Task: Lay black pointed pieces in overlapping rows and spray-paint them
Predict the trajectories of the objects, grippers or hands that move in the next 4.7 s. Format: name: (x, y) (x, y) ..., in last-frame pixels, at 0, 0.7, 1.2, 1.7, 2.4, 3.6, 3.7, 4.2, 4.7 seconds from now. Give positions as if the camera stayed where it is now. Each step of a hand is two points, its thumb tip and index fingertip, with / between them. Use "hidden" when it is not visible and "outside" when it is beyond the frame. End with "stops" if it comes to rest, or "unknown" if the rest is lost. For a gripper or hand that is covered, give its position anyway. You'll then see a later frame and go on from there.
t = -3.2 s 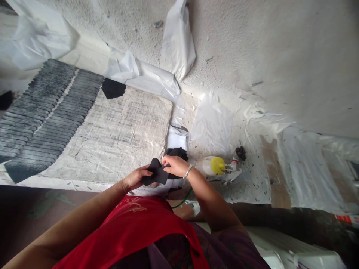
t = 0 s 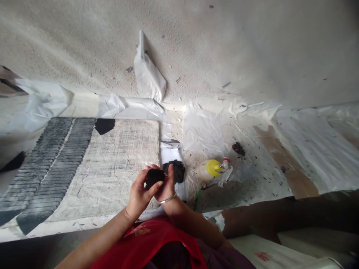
stack of black pointed pieces: (154, 178) (144, 187) (142, 191) (141, 182) (134, 180) stops
left hand: (160, 183)/(156, 173) (147, 186)/(147, 183) (145, 188)/(146, 186) (144, 182)/(143, 179) (122, 171)/(142, 173) (121, 172)/(141, 171) (121, 172)/(140, 170) (121, 171)/(140, 168) (122, 170)/(139, 167)
right hand: (171, 165)/(153, 168) (148, 190)/(150, 195) (170, 178)/(177, 175) (169, 177)/(169, 176) (138, 183)/(139, 177) (141, 178)/(141, 177) (140, 177)/(140, 178) (142, 175)/(142, 172) (141, 175)/(141, 176)

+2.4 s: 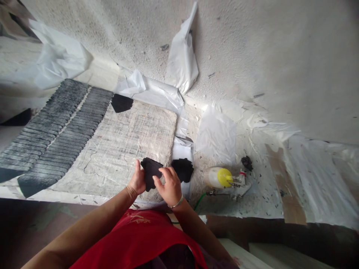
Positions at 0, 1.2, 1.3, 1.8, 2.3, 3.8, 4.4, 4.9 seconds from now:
left hand: (139, 160)/(158, 167) (138, 160)/(158, 164) (138, 160)/(157, 164) (139, 159)/(157, 161) (139, 158)/(157, 160) (140, 158)/(159, 160) (138, 159)/(158, 159) (138, 160)/(155, 161)
right hand: (156, 178)/(157, 171) (158, 172)/(158, 172) (157, 171)/(157, 172) (159, 169)/(160, 166) (159, 170)/(159, 171) (154, 172)/(154, 172) (150, 174)/(150, 170) (152, 172)/(154, 162)

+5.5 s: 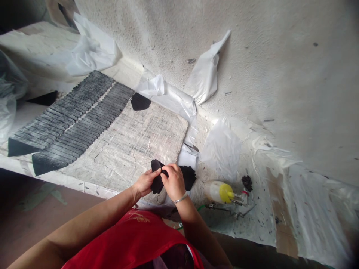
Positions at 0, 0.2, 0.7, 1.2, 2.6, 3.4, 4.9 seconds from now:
stack of black pointed pieces: (157, 176) (158, 174) (160, 173) (160, 173) (161, 191) (158, 193) (160, 189)
left hand: (162, 169)/(163, 171) (159, 166)/(162, 170) (148, 159)/(165, 165) (161, 166)/(163, 170) (164, 188)/(163, 187) (162, 191)/(161, 189) (163, 186)/(162, 186)
right hand: (164, 174)/(162, 170) (161, 176)/(161, 174) (167, 172)/(167, 174) (162, 175)/(165, 167) (190, 172)/(187, 166) (194, 172)/(192, 171) (189, 174)/(186, 172)

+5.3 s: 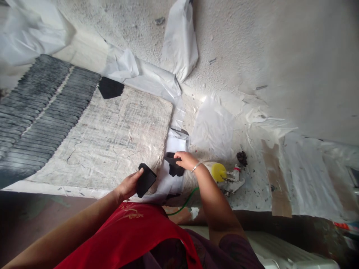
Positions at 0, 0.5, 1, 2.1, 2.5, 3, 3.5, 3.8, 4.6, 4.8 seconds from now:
left hand: (144, 170)/(149, 173) (134, 159)/(150, 168) (146, 168)/(150, 171) (150, 180)/(149, 180) (147, 177)/(146, 177) (146, 176)/(145, 175) (146, 175)/(146, 173) (142, 168)/(146, 167) (148, 172)/(148, 177) (149, 175)/(148, 178)
right hand: (177, 162)/(173, 160) (149, 180)/(145, 182) (150, 180)/(147, 182) (170, 164)/(173, 162) (170, 158)/(170, 158) (168, 160)/(168, 157) (166, 160)/(162, 156) (147, 180)/(141, 176) (145, 190)/(146, 182) (170, 173)/(170, 167)

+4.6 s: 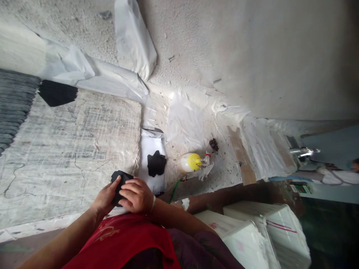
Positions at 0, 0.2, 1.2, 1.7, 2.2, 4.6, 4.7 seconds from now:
stack of black pointed pieces: (121, 186) (123, 189) (125, 184) (127, 184) (145, 177) hidden (124, 183)
black pointed piece: hidden hidden hidden hidden hidden (145, 164) (137, 172)
left hand: (123, 178)/(124, 183) (125, 181)/(125, 184) (114, 171)/(134, 175) (126, 178)/(129, 177) (126, 174)/(136, 175) unknown
right hand: (122, 198)/(123, 189) (149, 173)/(148, 168) (130, 181)/(128, 177) (131, 178)/(136, 167) (146, 182)/(145, 177) (147, 168)/(149, 168) (142, 173)/(144, 173)

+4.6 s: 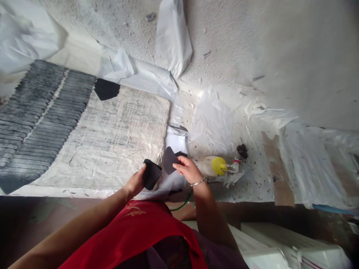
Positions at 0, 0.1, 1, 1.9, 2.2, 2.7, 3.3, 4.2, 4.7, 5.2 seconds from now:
stack of black pointed pieces: hidden (149, 174) (150, 174) (152, 180) (152, 181) (155, 174) (155, 177) (155, 178) (157, 174) (156, 179)
black pointed piece: (170, 160) (163, 166) hidden hidden hidden hidden hidden hidden hidden hidden
right hand: (172, 164)/(173, 165) (168, 168)/(168, 168) (156, 170)/(154, 172) (182, 162)/(188, 157) (183, 162)/(186, 159) (181, 164)/(182, 160) (165, 171)/(166, 167) (185, 163)/(186, 162) (162, 174)/(162, 174) (182, 163)/(181, 158)

